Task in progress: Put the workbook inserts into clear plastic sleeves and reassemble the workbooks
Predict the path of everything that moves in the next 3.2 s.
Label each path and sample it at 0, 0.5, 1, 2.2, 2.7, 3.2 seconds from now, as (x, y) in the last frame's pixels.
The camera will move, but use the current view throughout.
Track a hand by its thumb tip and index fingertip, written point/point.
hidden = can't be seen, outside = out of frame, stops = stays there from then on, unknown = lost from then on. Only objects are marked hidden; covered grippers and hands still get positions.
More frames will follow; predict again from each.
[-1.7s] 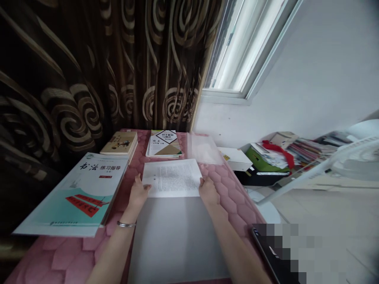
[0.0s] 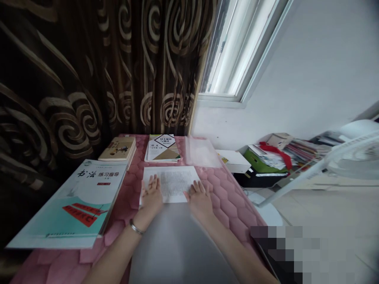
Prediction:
left hand: (157, 192)/(159, 181) (164, 178)/(163, 170) (154, 175)/(148, 168) (149, 193)/(147, 185) (184, 192)/(183, 185) (204, 193)/(197, 183)
right hand: (184, 191)/(189, 186) (161, 173)/(164, 167) (185, 172)/(189, 167) (145, 168)/(151, 168) (195, 181)/(198, 182) (194, 170)/(200, 172)

